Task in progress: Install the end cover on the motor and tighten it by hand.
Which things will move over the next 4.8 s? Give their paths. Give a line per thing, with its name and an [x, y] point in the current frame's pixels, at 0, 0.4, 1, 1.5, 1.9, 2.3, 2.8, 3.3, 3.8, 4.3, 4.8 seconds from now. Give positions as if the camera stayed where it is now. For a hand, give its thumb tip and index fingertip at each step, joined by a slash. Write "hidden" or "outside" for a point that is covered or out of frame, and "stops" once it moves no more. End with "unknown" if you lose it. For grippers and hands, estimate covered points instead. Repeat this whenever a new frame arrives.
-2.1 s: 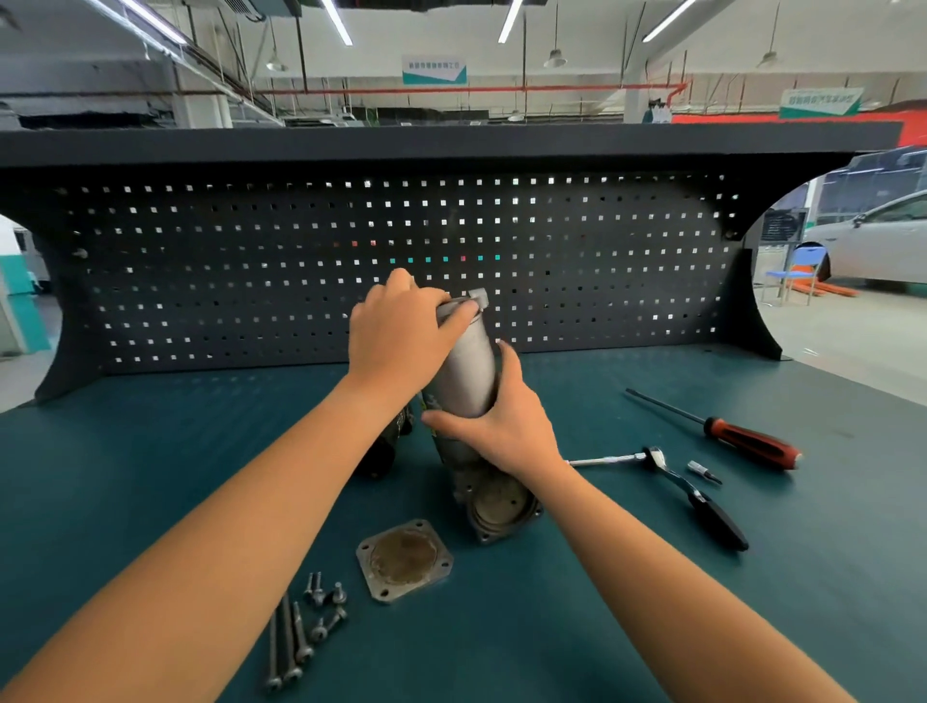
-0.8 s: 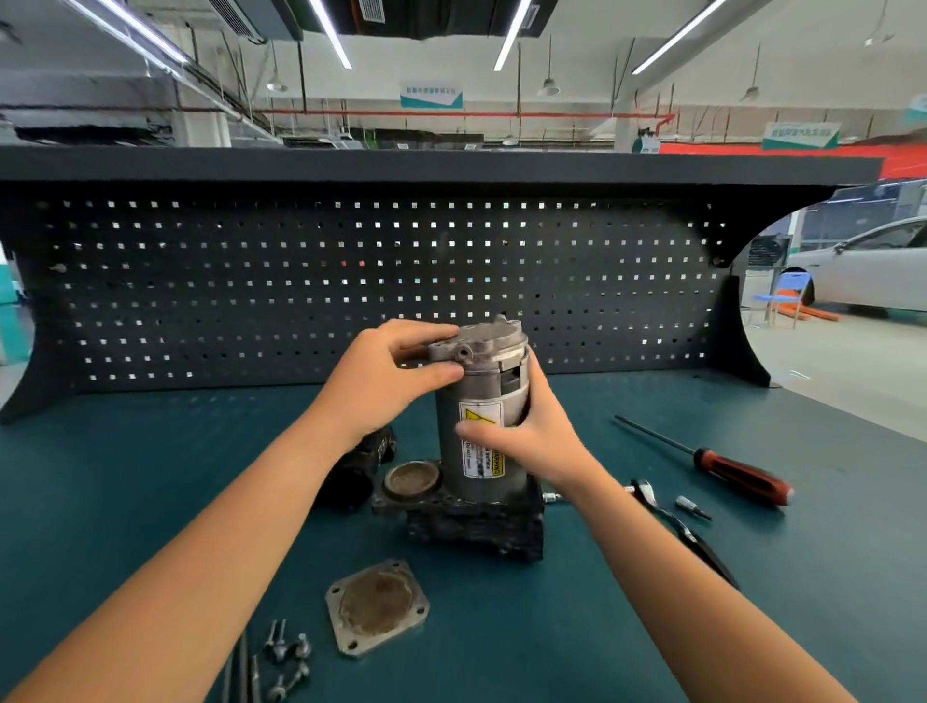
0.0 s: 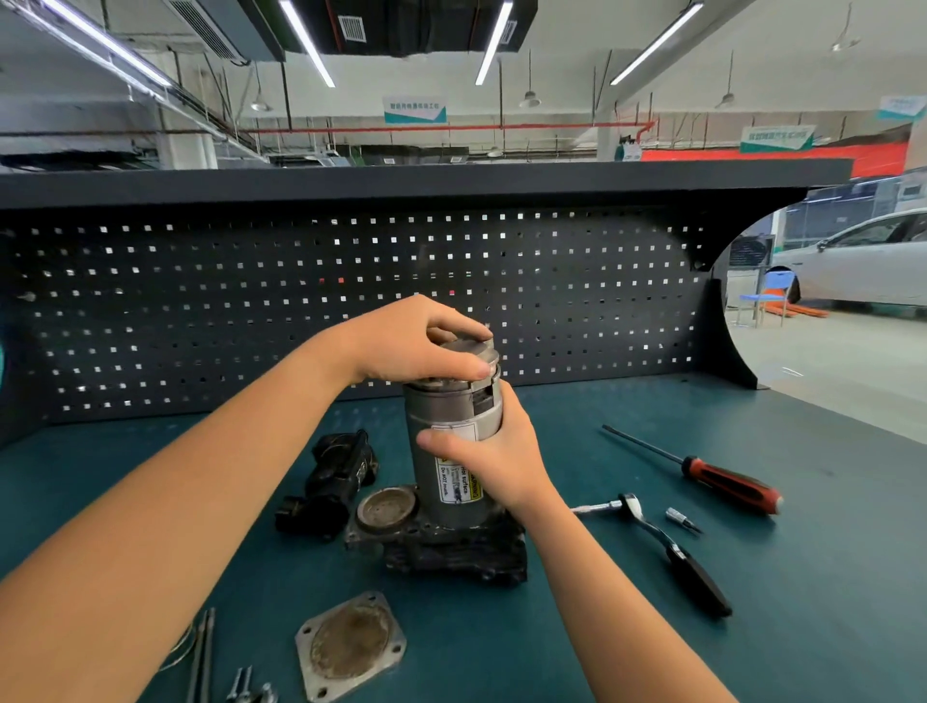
round metal end cover: [461, 361] [461, 363] [451, 247] [457, 348] [462, 354] [466, 358] [462, 362] [460, 362] [464, 369] [468, 370] [454, 363]
left hand: [488, 369]/[504, 335] [497, 371]/[509, 336] [462, 279]/[485, 213] [476, 386]/[504, 324] [476, 398]/[506, 337] [480, 409]/[510, 334] [477, 425]/[494, 323] [478, 410]/[491, 324] [474, 420]/[505, 329] [477, 411]/[503, 326] [472, 433]/[471, 288]
right hand: [419, 442]/[450, 389] [418, 441]/[450, 386] [417, 443]/[449, 389] [418, 444]/[452, 387] [418, 444]/[451, 382] [418, 443]/[451, 385] [409, 441]/[477, 344] [416, 437]/[506, 328] [413, 438]/[505, 324] [417, 428]/[516, 322] [411, 430]/[477, 335]

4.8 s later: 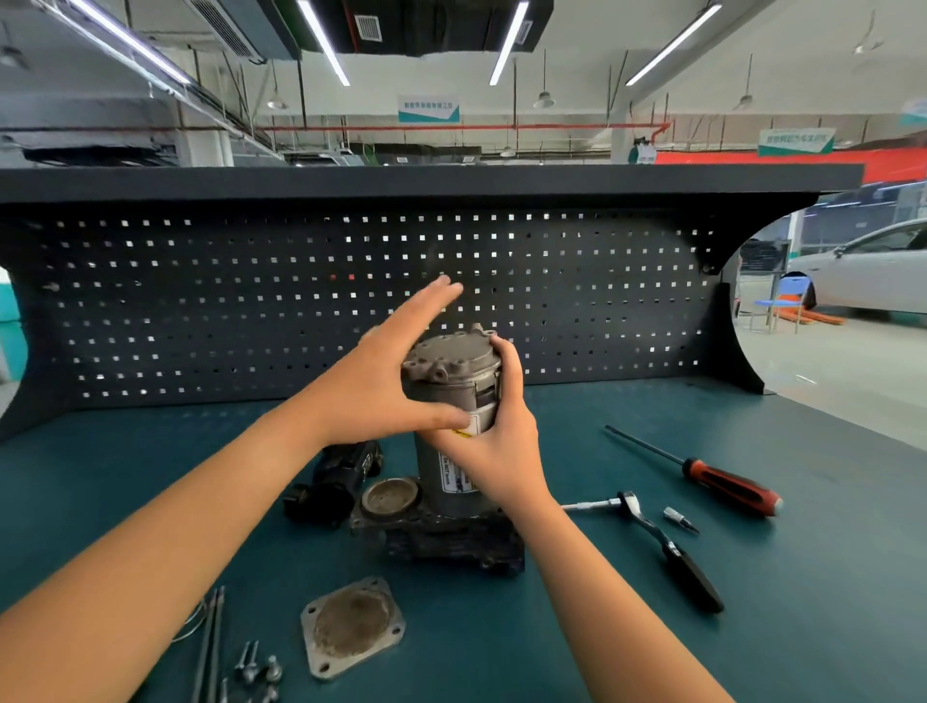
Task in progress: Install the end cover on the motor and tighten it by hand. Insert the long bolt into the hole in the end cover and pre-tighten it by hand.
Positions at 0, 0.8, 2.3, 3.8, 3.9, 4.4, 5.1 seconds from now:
long steel bolt: [204, 648] [204, 648] [165, 601] [399, 255] [407, 255] [432, 400] [435, 442]
left hand: [473, 425]/[474, 285] [441, 402]/[407, 329] [195, 566]/[194, 573] [371, 147]/[378, 144] [381, 147]/[393, 148] [445, 310]/[461, 294] [440, 505]/[437, 502]
right hand: [414, 420]/[480, 331] [433, 423]/[483, 337] stops

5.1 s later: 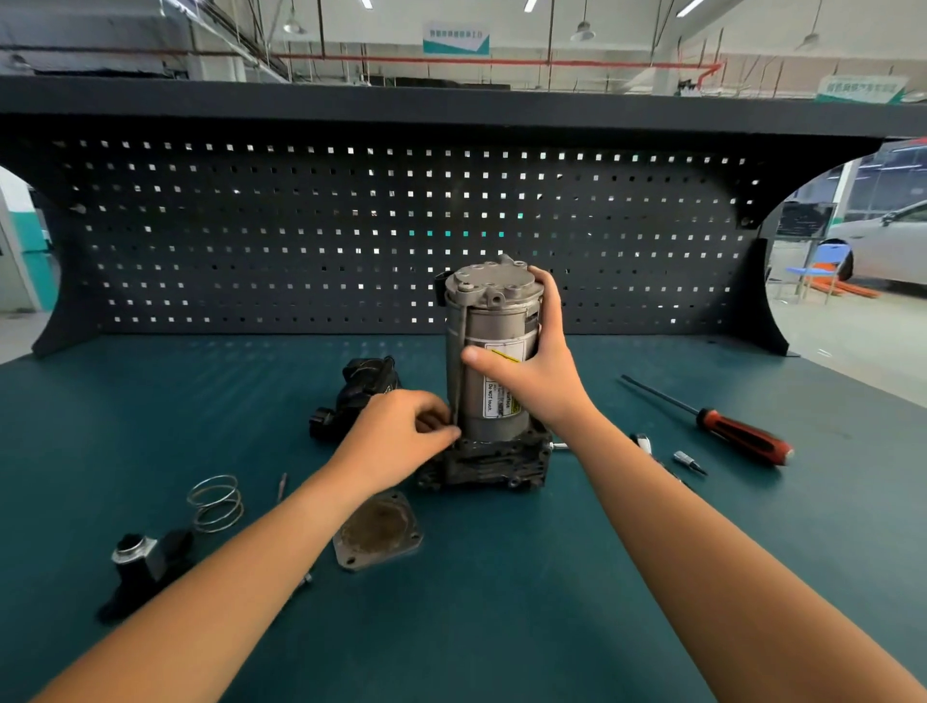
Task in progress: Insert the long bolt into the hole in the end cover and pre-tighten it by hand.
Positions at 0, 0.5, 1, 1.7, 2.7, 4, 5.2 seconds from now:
long steel bolt: [459, 370] [465, 366] [464, 365] [445, 258] stops
long steel bolt: [281, 490] [281, 490] [281, 490] hidden hidden [245, 528] [410, 305]
left hand: [461, 430]/[458, 426] [468, 417]/[465, 419] [470, 417]/[465, 426] [478, 318]/[469, 249] [484, 321]/[469, 258] [246, 567]/[271, 558] [482, 315]/[426, 293]
right hand: [458, 352]/[519, 263] [460, 351]/[517, 264] [458, 351]/[517, 264] [456, 342]/[516, 263] [463, 366]/[516, 262] [453, 360]/[523, 269] [487, 358]/[559, 282]

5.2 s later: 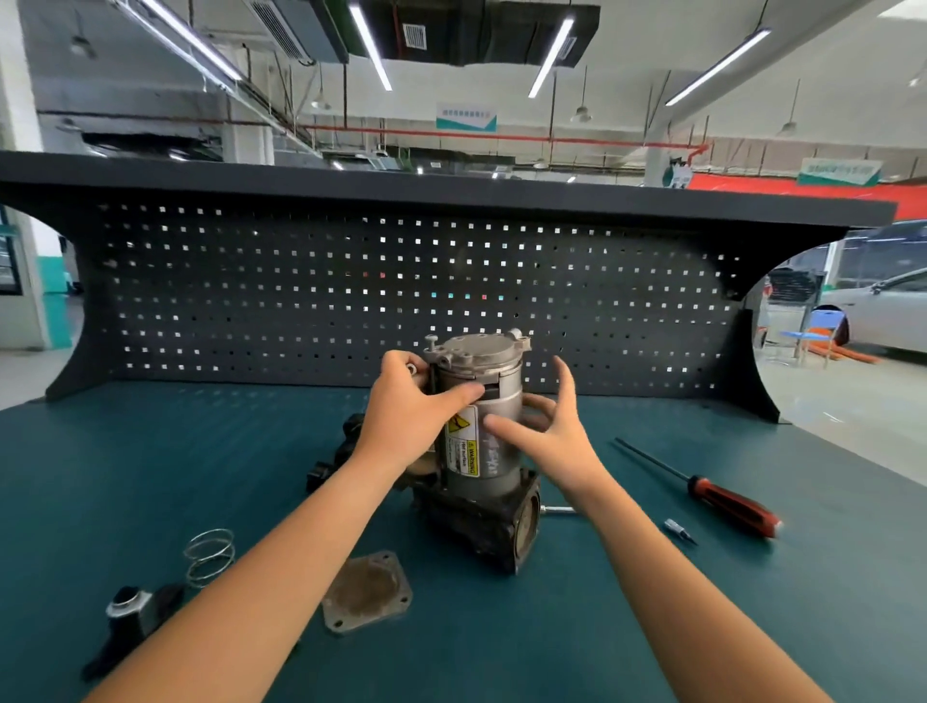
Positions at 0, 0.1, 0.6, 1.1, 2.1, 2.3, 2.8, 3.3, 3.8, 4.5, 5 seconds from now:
gray cylindrical motor with dark base: [479, 457] [480, 458] [475, 455] [461, 463] [461, 459] [460, 458] [457, 460] [457, 461] [456, 460] [455, 456] [462, 455]
long steel bolt: [411, 370] [410, 369] [398, 364] [386, 372] [332, 315] [334, 254] [403, 242] [445, 259] [468, 328] [471, 406] [469, 402]
left hand: [477, 383]/[426, 360] [474, 382]/[426, 360] [445, 377]/[425, 359] [413, 374]/[407, 367] [360, 231]/[350, 222] [334, 143]/[355, 169] [354, 127]/[381, 148] [428, 141]/[444, 171] [491, 236]/[498, 256] [478, 426]/[435, 330] [486, 455]/[424, 347]
right hand: [480, 423]/[550, 352] [471, 426]/[524, 350] [443, 421]/[471, 380] [421, 419]/[471, 379] [431, 420]/[457, 396] [433, 417]/[458, 392] [495, 376]/[455, 389] [494, 378]/[456, 403] [495, 381]/[457, 398] [497, 377]/[459, 390] [497, 378]/[454, 396]

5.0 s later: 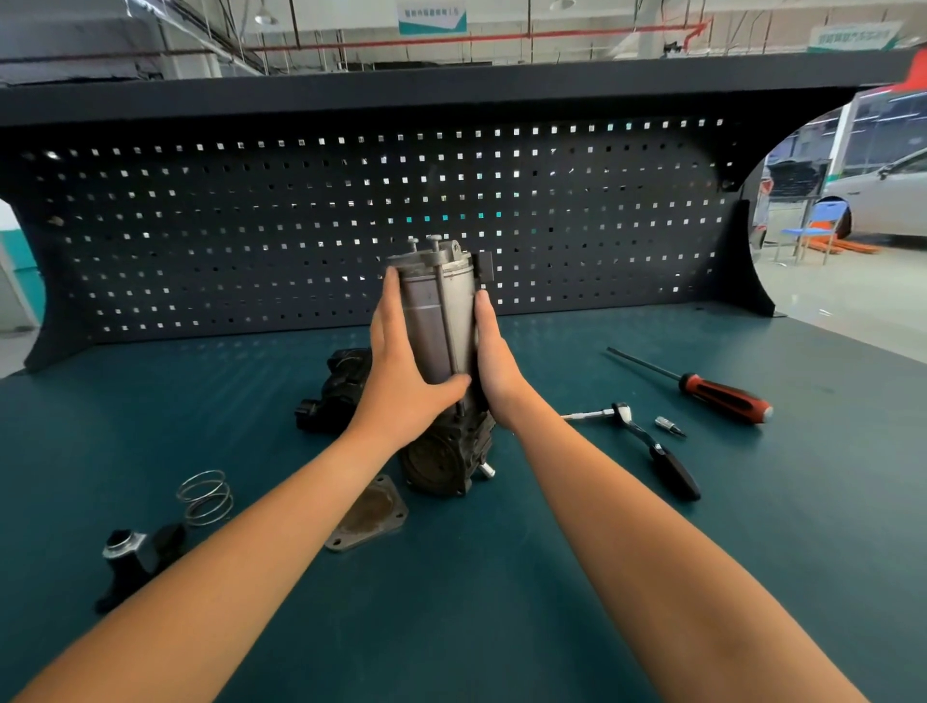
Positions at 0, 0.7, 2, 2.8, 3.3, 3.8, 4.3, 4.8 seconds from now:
gray cylindrical motor with dark base: [442, 374] [442, 380] [438, 380] [438, 378] [439, 383] [465, 391] [463, 385] [486, 376]
long steel bolt: [445, 319] [451, 328] [501, 237] stops
left hand: [466, 371]/[386, 262] [431, 237]/[457, 230] [381, 253]/[419, 241] [373, 271]/[379, 249] [412, 301]/[428, 301] [482, 303]/[414, 307] [471, 315]/[394, 233] [516, 311]/[439, 235]
right hand: [471, 290]/[430, 316] [472, 290]/[437, 316] [397, 294]/[436, 237] [395, 289]/[440, 236] [414, 302]/[437, 235] [420, 246]/[429, 270] [447, 250]/[434, 281] [620, 438]/[652, 445]

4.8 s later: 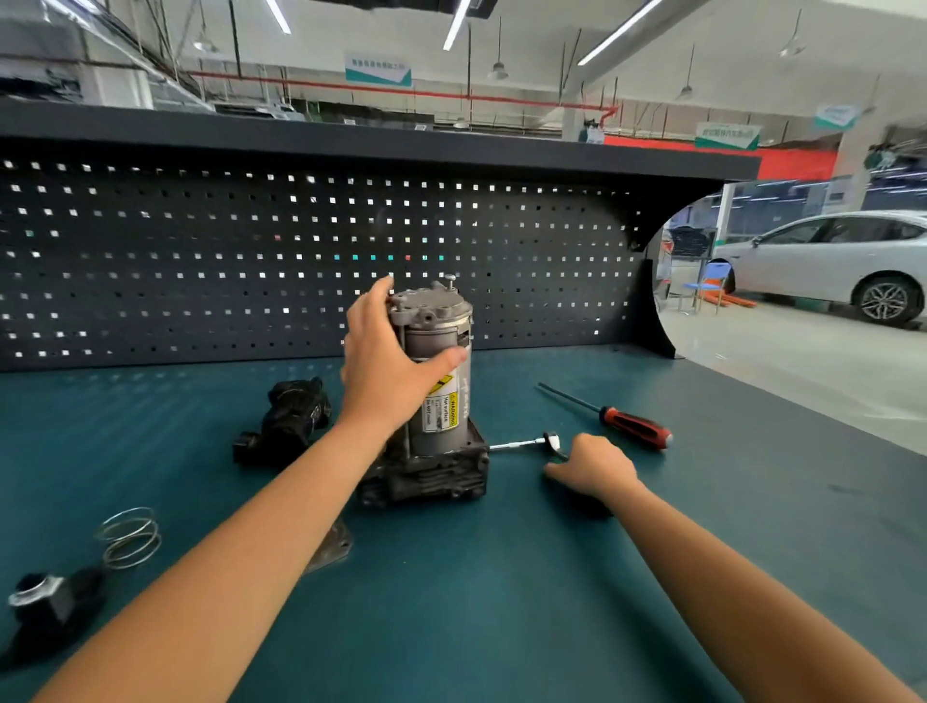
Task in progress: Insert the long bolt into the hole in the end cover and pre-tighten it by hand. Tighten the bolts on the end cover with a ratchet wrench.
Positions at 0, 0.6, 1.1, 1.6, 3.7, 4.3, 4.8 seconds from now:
ratchet wrench with extension: [562, 455] [636, 343] [658, 182] [554, 178] [386, 25] [339, 19] [315, 36]
left hand: [461, 348]/[393, 277] [442, 348]/[407, 281] stops
right hand: [551, 465]/[578, 469] [624, 330]/[601, 343] [680, 181]/[637, 195] [596, 186]/[560, 206] [490, 58]/[442, 64] [439, 28]/[371, 58] [358, 61]/[360, 73]

